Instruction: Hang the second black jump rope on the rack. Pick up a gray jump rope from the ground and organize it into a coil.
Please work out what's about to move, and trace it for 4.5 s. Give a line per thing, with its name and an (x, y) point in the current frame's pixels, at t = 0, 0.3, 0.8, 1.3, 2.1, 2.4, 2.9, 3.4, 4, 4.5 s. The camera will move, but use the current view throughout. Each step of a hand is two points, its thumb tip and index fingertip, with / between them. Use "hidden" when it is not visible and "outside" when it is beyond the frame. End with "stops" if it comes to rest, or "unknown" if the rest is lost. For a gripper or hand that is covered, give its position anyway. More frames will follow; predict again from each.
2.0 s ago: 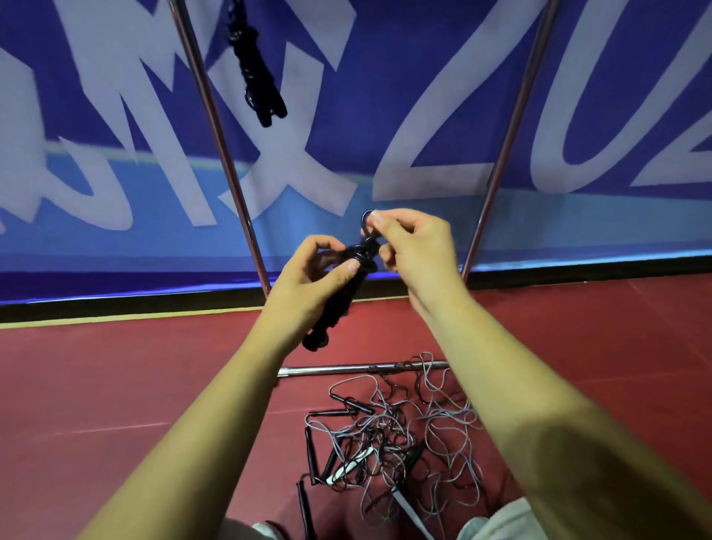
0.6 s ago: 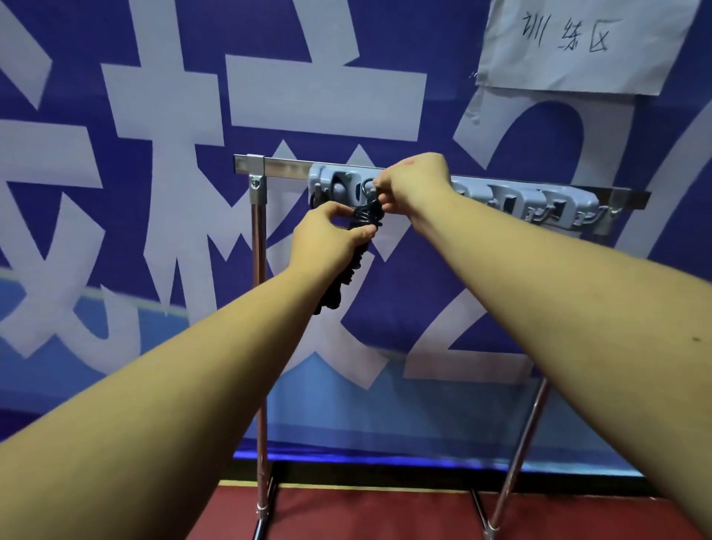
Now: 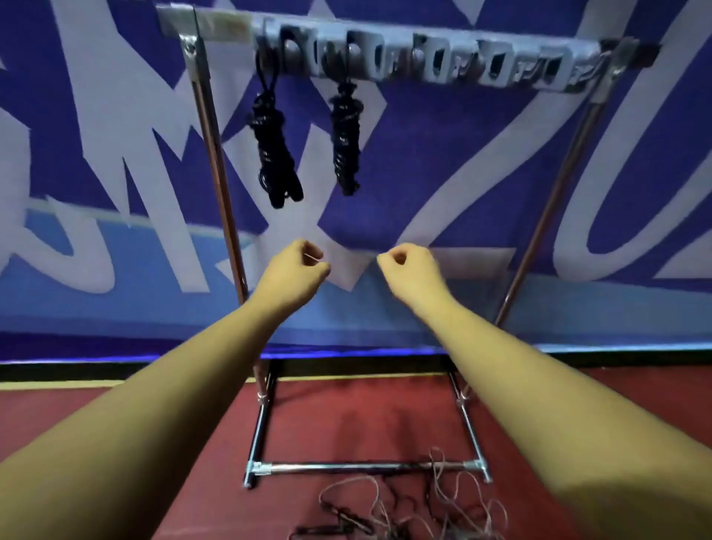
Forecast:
gray jump rope with black handles: (356, 528) (356, 528) (356, 528) outside (364, 508) (377, 511) outside (365, 520) (381, 521) (383, 494)
left hand: (328, 263)/(322, 257) (347, 396)/(345, 398) (344, 513)/(337, 520) outside (341, 507)/(342, 516) (358, 531)/outside (375, 539)/outside outside (373, 532)/(377, 537) (347, 533)/(340, 538)
right hand: (383, 255)/(382, 265) (396, 370)/(394, 381) (373, 494)/(377, 507) outside (384, 508)/(385, 513) (398, 487)/(401, 495) outside/(392, 497) (396, 506)/(413, 532) outside/(404, 465) (441, 459)/(431, 486)

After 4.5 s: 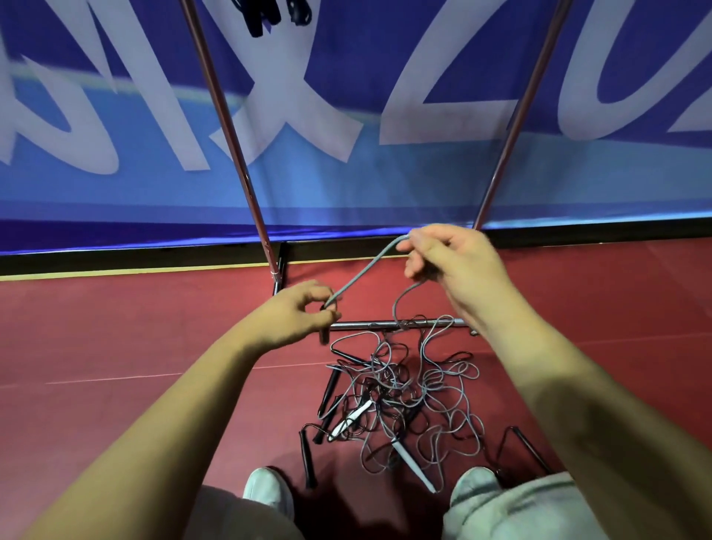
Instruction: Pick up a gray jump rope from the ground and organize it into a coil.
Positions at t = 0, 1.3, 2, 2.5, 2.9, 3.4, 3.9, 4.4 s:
gray jump rope with black handles: (362, 271) (323, 278) (330, 290) (342, 277) (299, 246) (329, 284) (288, 237) (339, 295)
left hand: (338, 312)/(333, 316) (342, 293)/(341, 287) (270, 273)/(273, 270) (349, 279)/(336, 294) (272, 237)/(271, 251) (335, 297)/(338, 292) (244, 214)/(243, 226) (351, 299)/(360, 297)
right hand: (408, 233)/(400, 257) (363, 331)/(366, 351) (422, 291)/(419, 305) (380, 308)/(390, 321) (417, 325)/(426, 332) (386, 343)/(390, 359) (429, 317)/(435, 329) (362, 314)/(369, 324)

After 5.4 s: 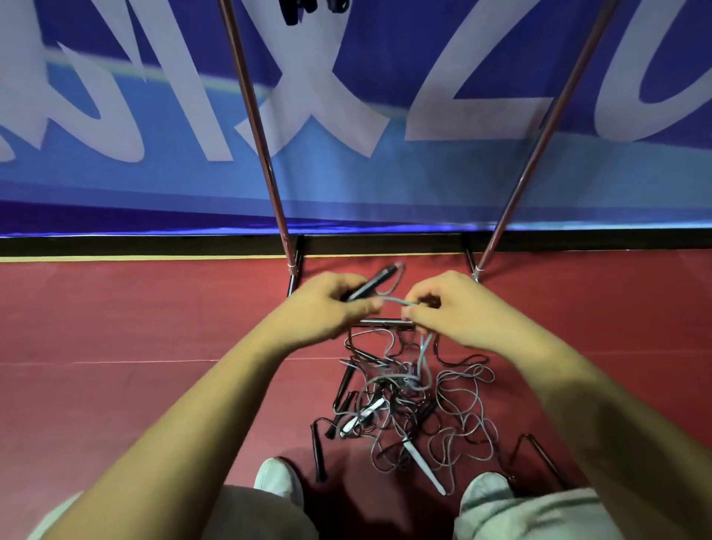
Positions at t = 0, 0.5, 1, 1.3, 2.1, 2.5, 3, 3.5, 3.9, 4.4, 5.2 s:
gray jump rope with black handles: (373, 292) (347, 272) (323, 243) (360, 276) (332, 274) (378, 298) (330, 243) (344, 259) (319, 261) (327, 242) (347, 261)
left hand: (381, 303)/(371, 313) (344, 274)/(353, 260) (298, 232)/(295, 241) (369, 291)/(380, 272) (299, 253)/(301, 256) (399, 315)/(382, 318) (280, 241)/(283, 245) (346, 246)/(329, 260) (328, 268)/(334, 268) (308, 225)/(299, 239) (319, 241)/(323, 255)
right hand: (401, 309)/(408, 323) (409, 298)/(419, 314) (437, 323)/(460, 336) (397, 323)/(416, 327) (433, 313)/(445, 313) (389, 314)/(399, 313) (422, 289)/(421, 298) (415, 326)/(422, 338) (403, 303)/(400, 316) (441, 362)/(448, 372) (418, 340)/(415, 342)

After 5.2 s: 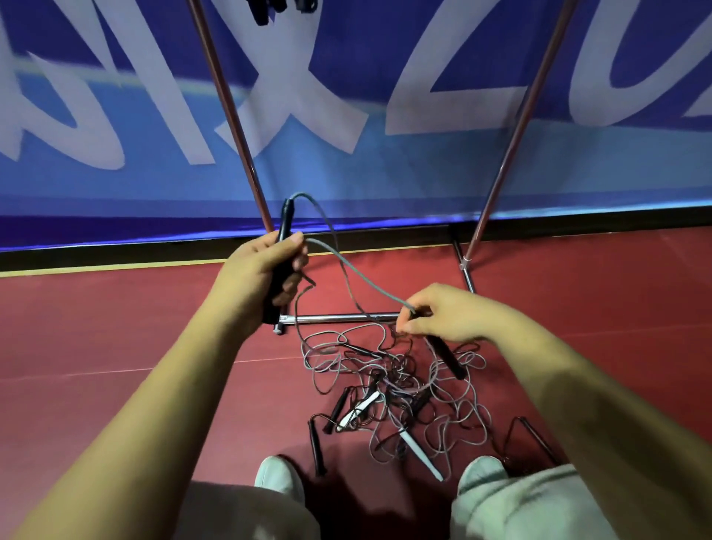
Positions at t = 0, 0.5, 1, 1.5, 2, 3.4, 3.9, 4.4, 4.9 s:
gray jump rope with black handles: (328, 256) (365, 323) (354, 324) (372, 307) (376, 287) (277, 261) (268, 249) (310, 277) (330, 293)
left hand: (299, 238)/(303, 251) (366, 298)/(388, 315) (373, 303)/(389, 316) (384, 318)/(385, 318) (387, 318)/(366, 317) (267, 231)/(293, 230) (286, 240)/(285, 259) (314, 293)/(315, 292) (350, 298)/(330, 319)
right hand: (403, 330)/(400, 332) (378, 279)/(394, 272) (380, 287)/(376, 273) (397, 268)/(409, 268) (414, 226)/(429, 262) (335, 330)/(331, 339) (344, 358)/(341, 355) (395, 298)/(390, 304) (441, 279)/(453, 282)

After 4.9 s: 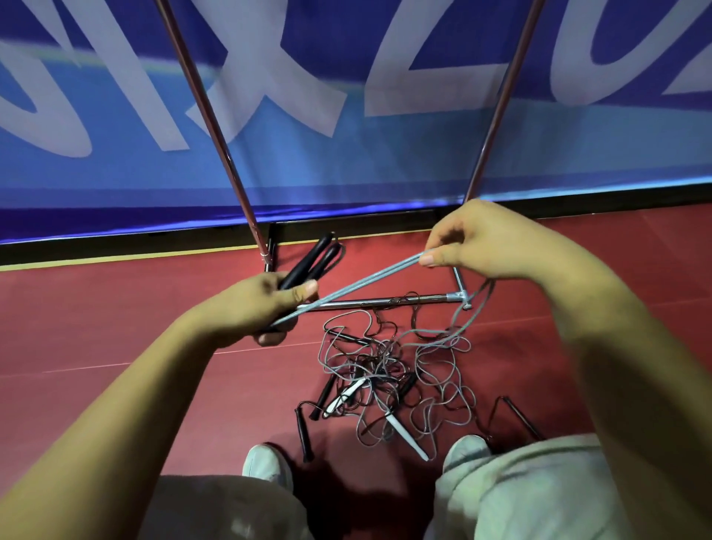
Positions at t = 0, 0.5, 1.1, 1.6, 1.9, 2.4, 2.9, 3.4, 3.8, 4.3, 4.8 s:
gray jump rope with black handles: (301, 278) (369, 348) (287, 240) (298, 251) (346, 304) (385, 282) (292, 246) (291, 245) (288, 249) (369, 326) (374, 298)
left hand: (322, 283)/(304, 305) (375, 333)/(359, 368) (272, 219)/(297, 241) (295, 253)/(288, 272) (354, 319)/(335, 302) (396, 297)/(395, 307) (291, 227)/(300, 255) (294, 241)/(297, 238) (297, 255)/(288, 257) (382, 349)/(363, 333) (386, 323)/(389, 300)
right hand: (414, 261)/(426, 264) (408, 246)/(418, 244) (375, 270)/(371, 285) (352, 292)/(354, 302) (356, 290)/(363, 303) (375, 269)/(378, 268) (370, 254)/(366, 274) (368, 250)/(371, 262) (367, 271)/(368, 280) (379, 292)/(383, 302) (396, 265)/(400, 262)

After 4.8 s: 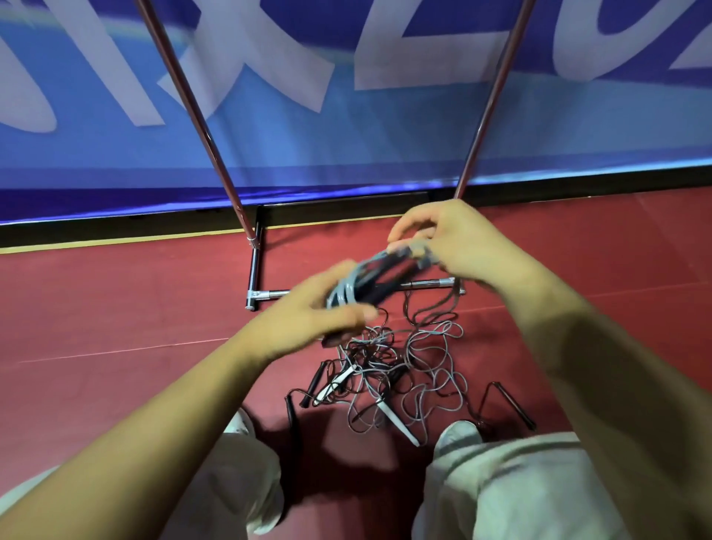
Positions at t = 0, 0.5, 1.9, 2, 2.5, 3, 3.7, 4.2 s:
gray jump rope with black handles: (362, 287) (302, 233) (362, 322) (364, 317) (334, 253) (300, 237) (362, 323) (324, 257)
left hand: (375, 315)/(378, 289) (303, 230)/(306, 232) (377, 342)/(371, 325) (376, 339)/(375, 326) (336, 261)/(348, 229) (307, 233)/(312, 216) (379, 343)/(370, 333) (323, 237)/(343, 226)
right hand: (386, 251)/(390, 248) (371, 253)/(375, 277) (365, 266)/(378, 266) (378, 263)/(395, 258) (373, 271)/(377, 276) (374, 264)/(377, 269) (361, 287)/(373, 285) (372, 251)/(372, 270)

